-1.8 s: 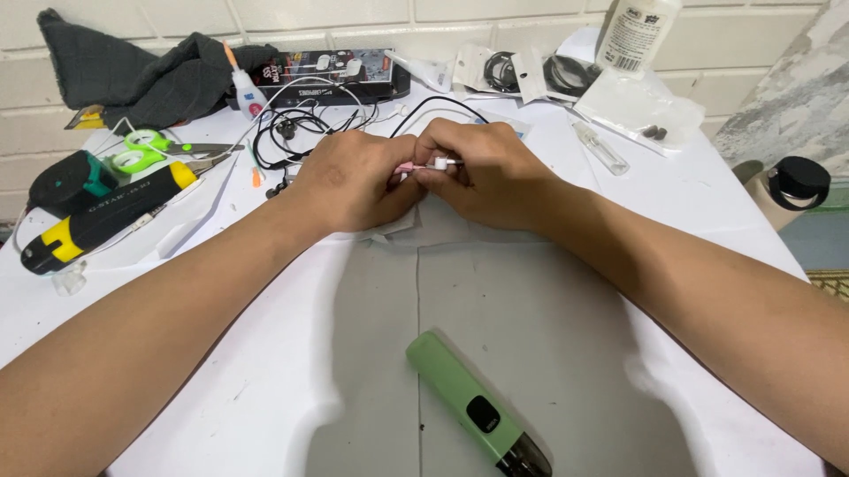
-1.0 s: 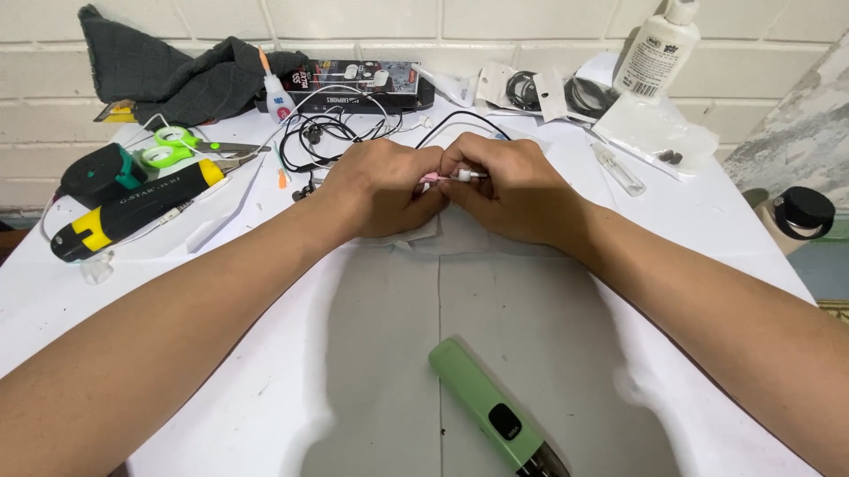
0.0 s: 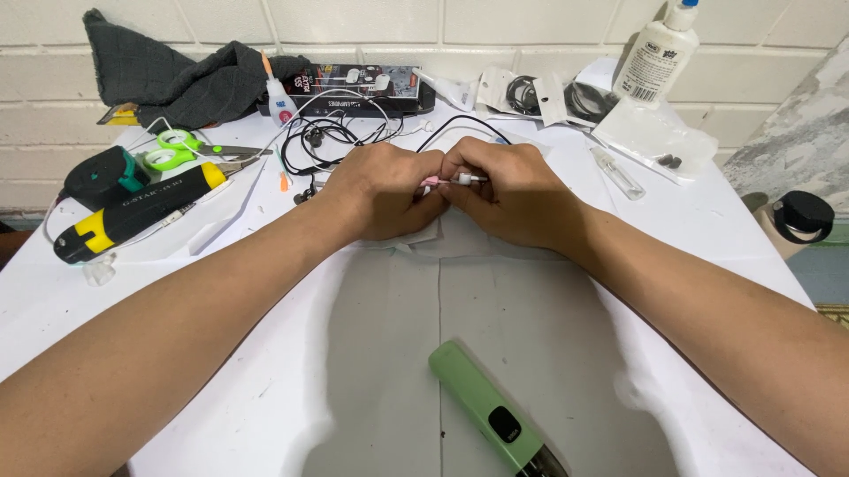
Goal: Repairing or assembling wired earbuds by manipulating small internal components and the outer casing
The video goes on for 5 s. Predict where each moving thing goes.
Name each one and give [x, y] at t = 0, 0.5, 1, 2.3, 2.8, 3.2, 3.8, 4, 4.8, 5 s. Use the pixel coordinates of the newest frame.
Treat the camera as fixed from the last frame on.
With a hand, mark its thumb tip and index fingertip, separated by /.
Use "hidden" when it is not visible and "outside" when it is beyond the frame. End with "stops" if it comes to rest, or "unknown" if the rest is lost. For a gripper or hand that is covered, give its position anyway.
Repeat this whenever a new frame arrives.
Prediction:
small white earbud piece: [464, 179] [465, 179] [466, 177] [464, 159] stops
left hand: [439, 190]/[431, 189] [439, 191]/[431, 189] [439, 193]/[433, 186] [439, 152]/[419, 178] [442, 147]/[424, 170] stops
right hand: [447, 187]/[450, 181] [448, 186]/[450, 182] [450, 182]/[447, 182] [470, 174]/[466, 154] [470, 165]/[466, 148] [470, 170]/[461, 147] [470, 172]/[465, 154] stops

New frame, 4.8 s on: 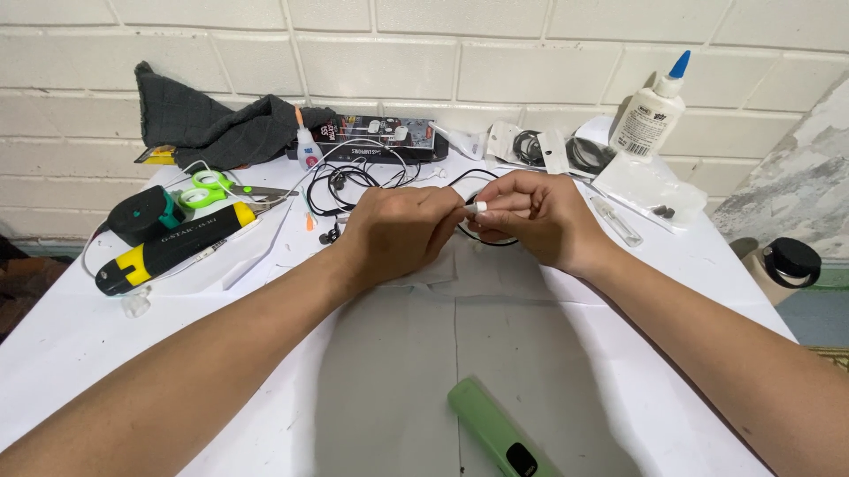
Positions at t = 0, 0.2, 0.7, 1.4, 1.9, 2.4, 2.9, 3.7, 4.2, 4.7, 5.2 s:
right hand: [482, 219]/[477, 202] [482, 221]/[475, 203] [483, 219]/[478, 201] [483, 219]/[480, 202] [486, 210]/[483, 194] [481, 219]/[478, 203] [482, 219]/[478, 203] [483, 218]/[479, 201] [486, 205]/[484, 189] [483, 223]/[473, 200] [495, 207]/[490, 195]

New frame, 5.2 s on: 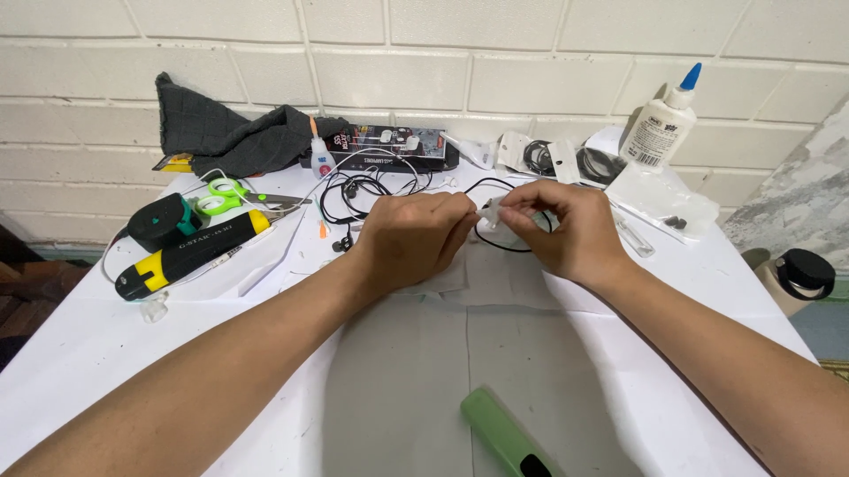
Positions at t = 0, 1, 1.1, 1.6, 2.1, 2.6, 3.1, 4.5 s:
left hand: [471, 205]/[456, 225] [477, 212]/[464, 223] [475, 214]/[463, 224] [478, 219]/[476, 217] [475, 218]/[472, 218] [479, 221]/[473, 221] stops
right hand: [508, 217]/[503, 205] [502, 211]/[497, 200] [507, 208]/[502, 193] [503, 219]/[502, 206] [509, 206]/[508, 202] [504, 215]/[502, 209] [504, 216]/[502, 211] [494, 234]/[487, 219]

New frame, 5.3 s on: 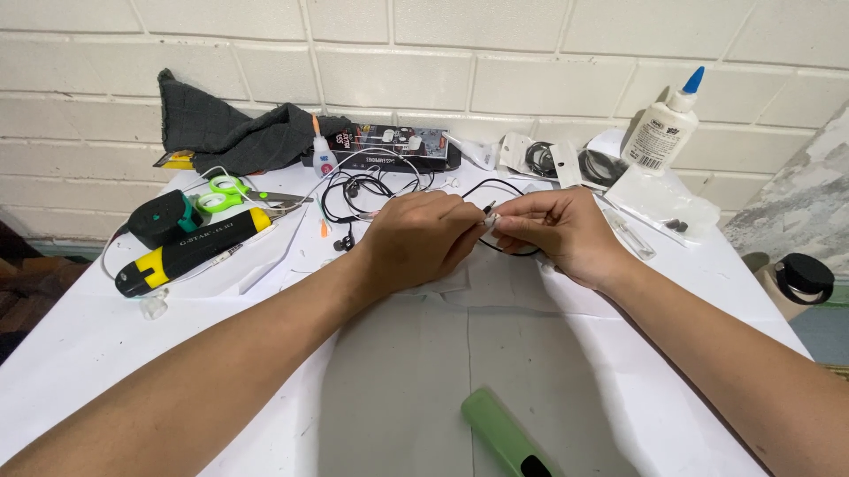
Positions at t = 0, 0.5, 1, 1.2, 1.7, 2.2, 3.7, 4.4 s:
right hand: [498, 225]/[492, 214] [499, 220]/[492, 217] [499, 218]/[493, 217] [499, 217]/[493, 218] [504, 208]/[497, 225] [506, 204]/[498, 229] [499, 213]/[495, 234] [500, 210]/[496, 232]

